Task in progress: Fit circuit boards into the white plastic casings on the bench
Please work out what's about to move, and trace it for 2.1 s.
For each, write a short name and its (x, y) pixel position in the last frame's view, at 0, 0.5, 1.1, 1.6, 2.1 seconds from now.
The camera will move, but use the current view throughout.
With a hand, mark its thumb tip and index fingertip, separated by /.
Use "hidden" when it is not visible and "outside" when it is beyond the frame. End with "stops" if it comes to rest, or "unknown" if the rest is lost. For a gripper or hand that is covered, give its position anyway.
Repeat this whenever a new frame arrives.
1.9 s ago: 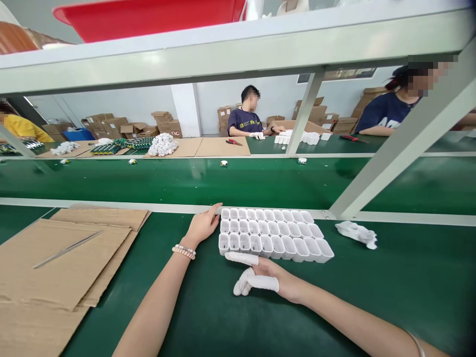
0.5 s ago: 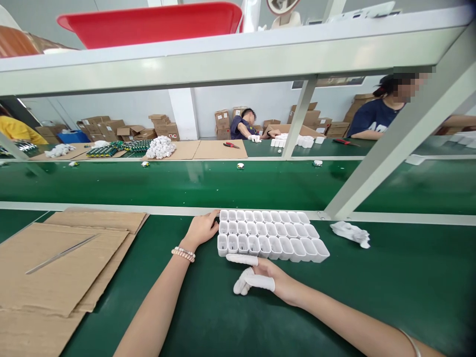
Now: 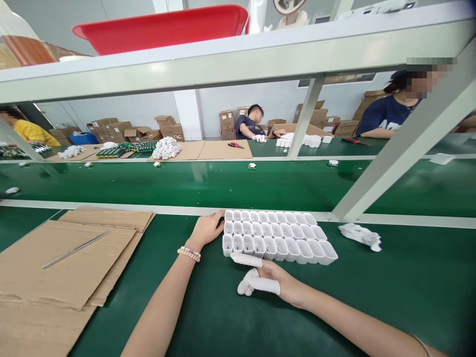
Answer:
right hand: (250, 284)/(232, 256) (251, 285)/(233, 257) (252, 284)/(236, 255) (254, 287)/(235, 258) (291, 302)/(270, 258)

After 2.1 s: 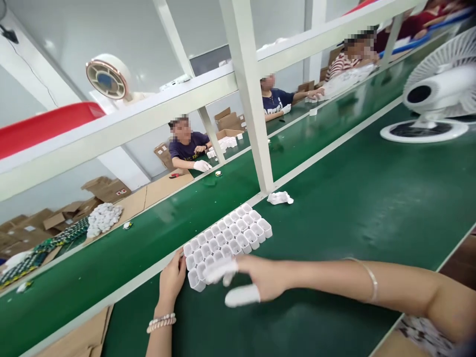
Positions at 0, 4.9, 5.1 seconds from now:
right hand: (230, 303)/(208, 277) outside outside/(210, 347)

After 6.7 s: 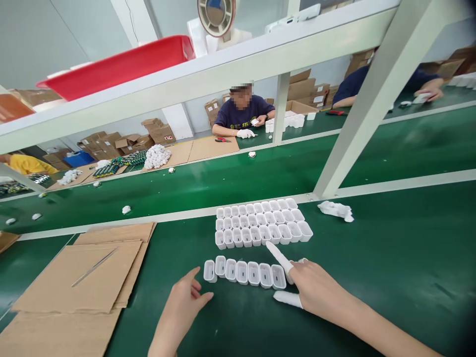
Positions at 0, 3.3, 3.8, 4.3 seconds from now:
right hand: (276, 288)/(292, 288) (266, 270)/(248, 263) (260, 280)/(246, 270) (253, 302)/(236, 279)

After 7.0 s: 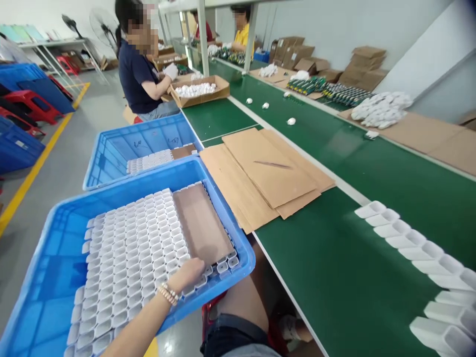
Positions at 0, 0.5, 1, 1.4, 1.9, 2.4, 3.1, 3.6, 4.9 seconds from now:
circuit board with white cap: hidden hidden (383, 274) (375, 274) (347, 305) (318, 325) (319, 323) (320, 314) hidden

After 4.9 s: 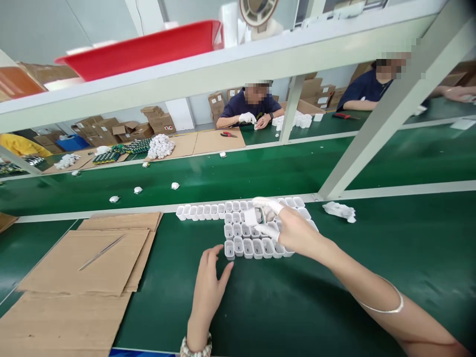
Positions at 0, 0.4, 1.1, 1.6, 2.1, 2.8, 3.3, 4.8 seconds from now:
white plastic casing: (251, 216) (236, 195) (388, 183) stops
white plastic casing: (229, 250) (226, 261) (210, 263) (206, 271) (208, 278) (213, 287) (214, 284) (215, 282)
circuit board with white cap: (175, 185) (175, 185) (183, 186) (213, 202) (225, 270) (222, 284) (221, 280) (217, 286)
left hand: (228, 262)/(224, 249) (225, 269)/(231, 268) (215, 266)/(202, 256) (214, 271)/(202, 262) (211, 277)/(202, 260) (216, 282)/(209, 268) (217, 281)/(210, 266) (223, 283)/(210, 260)
right hand: (261, 227)/(252, 205) (244, 192)/(242, 188) (179, 193)/(180, 189) (216, 209)/(215, 197) (237, 288)/(223, 258) (236, 299)/(220, 268) (233, 292)/(220, 262) (229, 302)/(230, 296)

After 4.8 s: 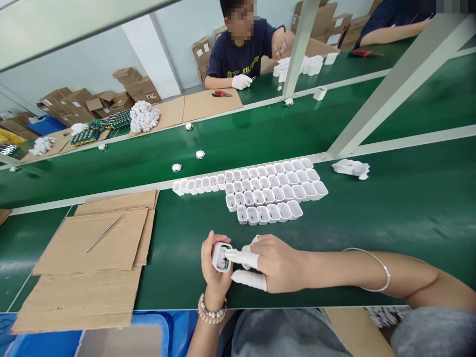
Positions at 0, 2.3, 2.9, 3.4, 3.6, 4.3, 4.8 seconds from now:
white plastic casing: (221, 257) hidden (290, 138) stops
white plastic casing: (242, 214) (242, 218) (229, 220) (226, 230) (228, 237) (229, 233) (229, 231)
circuit board with white cap: (200, 155) (200, 155) (238, 143) (231, 228) (233, 235) (229, 238) (226, 235)
left hand: (230, 253)/(213, 234) (237, 227)/(242, 223) (232, 229)/(226, 212) (231, 226)/(228, 214) (227, 228)/(221, 212) (230, 225)/(217, 209) (228, 224)/(217, 207)

